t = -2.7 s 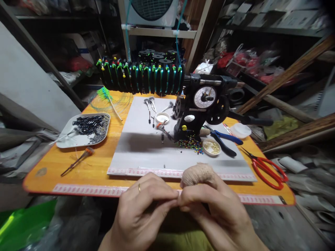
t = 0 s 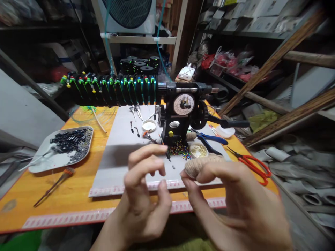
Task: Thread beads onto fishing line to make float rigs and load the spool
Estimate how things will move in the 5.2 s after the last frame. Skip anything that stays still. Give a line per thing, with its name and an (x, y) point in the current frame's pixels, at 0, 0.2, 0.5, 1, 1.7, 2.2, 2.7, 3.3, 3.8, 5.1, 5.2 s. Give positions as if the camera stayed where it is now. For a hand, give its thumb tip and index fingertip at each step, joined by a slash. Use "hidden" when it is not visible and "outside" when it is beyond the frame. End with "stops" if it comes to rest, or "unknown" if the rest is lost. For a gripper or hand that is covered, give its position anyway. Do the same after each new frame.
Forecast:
fishing line rig with black float seat: (168, 155) (161, 149) (154, 150) (138, 149) (137, 144) hidden hidden (138, 157) (139, 152) (146, 158) (144, 155)
left hand: (164, 178)/(166, 162) (175, 172)/(186, 156) (166, 172)/(180, 172) (148, 168)/(152, 173) (154, 163)/(159, 166) (149, 158)/(151, 166) (149, 161)/(150, 170) (140, 169)/(142, 175) (148, 167)/(150, 175) (145, 167)/(143, 173) (146, 167)/(144, 172)
right hand: (193, 184)/(196, 184) (196, 175)/(199, 177) (186, 168)/(190, 160) (181, 172)/(167, 174) (173, 171)/(165, 182) (177, 141)/(171, 118) (103, 77)/(129, 91) (155, 171)/(149, 171) (158, 178)/(154, 183) (156, 175)/(145, 167) (157, 173)/(146, 168)

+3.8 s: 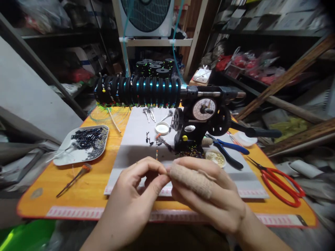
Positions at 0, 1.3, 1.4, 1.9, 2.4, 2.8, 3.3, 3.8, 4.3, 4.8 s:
fishing line rig with black float seat: (157, 156) (166, 163) (163, 160) (154, 164) (160, 169) (164, 173) (159, 174) (166, 175) (168, 167) (174, 165)
small brass swivel: hidden (164, 175) (165, 175) (168, 180) (170, 185) (171, 188) (170, 194) (171, 193) hidden hidden
left hand: (166, 172)/(167, 181) (165, 173)/(162, 179) (165, 173)/(163, 178) (158, 184)/(163, 188) (164, 189)/(170, 191) (164, 188)/(168, 194) (167, 193)/(167, 199) (168, 194)/(165, 199) (157, 202)/(169, 194) (156, 189)/(162, 190)
right hand: (177, 185)/(173, 191) (176, 182)/(166, 174) (177, 180)/(167, 175) (178, 183)/(178, 186) (179, 187)/(178, 190) (179, 191)/(176, 194) (172, 196)/(173, 205) (183, 196)/(173, 195) (180, 199)/(179, 201) (181, 190)/(177, 193)

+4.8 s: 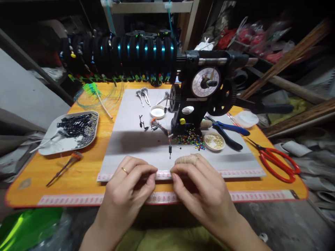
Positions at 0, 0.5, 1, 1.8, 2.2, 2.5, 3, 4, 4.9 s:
fishing line rig with black float seat: (170, 149) (165, 150) (166, 152) (169, 152) (170, 152) (172, 151) (173, 152) (173, 152) (179, 161)
left hand: (151, 174)/(157, 175) (147, 171)/(151, 175) (144, 169)/(148, 175) (144, 168)/(148, 174) (143, 169)/(148, 174) (143, 169)/(148, 174) (145, 168)/(148, 173) (145, 166)/(149, 172) (172, 193)/(183, 193)
right hand: (177, 174)/(172, 176) (173, 173)/(169, 176) (171, 171)/(167, 171) (175, 170)/(172, 170) (177, 170)/(172, 170) (177, 171)/(172, 170) (178, 171)/(173, 169) (179, 171)/(174, 171) (204, 202)/(202, 211)

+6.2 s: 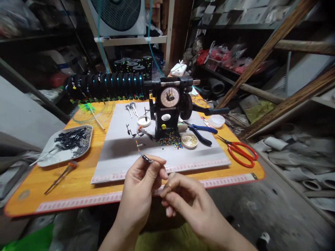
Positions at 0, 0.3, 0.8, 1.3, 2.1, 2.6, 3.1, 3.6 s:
red-handled scissors: (238, 151) (238, 151) (238, 151) (228, 187) (189, 221) (212, 188) (235, 156) (235, 156)
fishing line rig with black float seat: (146, 158) (148, 158) (149, 160) (152, 158) (150, 160) (146, 159) (142, 161) (138, 160)
left hand: (159, 160)/(161, 165) (162, 159)/(164, 165) (164, 161)/(167, 167) (160, 166)/(166, 174) (155, 170)/(164, 175) (152, 172)/(161, 182) (156, 188)/(161, 183) (153, 195)/(160, 218)
right hand: (163, 193)/(162, 201) (170, 207)/(161, 216) (241, 154)/(238, 147) (224, 183)/(219, 161) (172, 243)/(161, 214) unknown

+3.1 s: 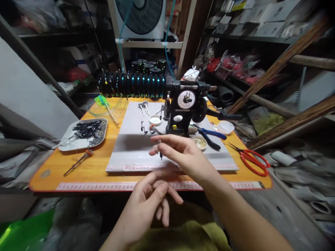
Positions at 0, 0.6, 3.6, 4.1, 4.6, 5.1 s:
small dark sinker sleeve: hidden hidden hidden hidden (78, 133) (133, 186)
left hand: (170, 179)/(174, 177) (166, 186)/(170, 209) (72, 163)/(85, 159) (89, 141)/(90, 144) (82, 136)/(84, 137) (135, 187)/(133, 188)
right hand: (158, 148)/(152, 144) (155, 139)/(151, 150) unknown

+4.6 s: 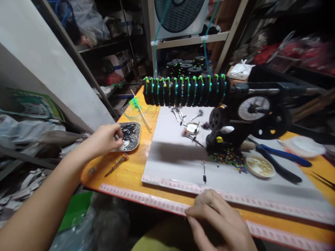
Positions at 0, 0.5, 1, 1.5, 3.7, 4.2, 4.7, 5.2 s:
fishing line rig with black float seat: hidden (200, 177) (201, 182) (201, 182) hidden (211, 181) (210, 181) (206, 181)
small brass swivel: hidden hidden hidden hidden hidden (240, 242) (229, 244) (228, 245)
small dark sinker sleeve: (117, 137) (181, 220) (186, 236) (187, 238) hidden (219, 213) (216, 211) (212, 210)
left hand: (120, 140)/(122, 140) (185, 224)/(181, 221) (184, 235)/(185, 237) (185, 239)/(186, 241) unknown

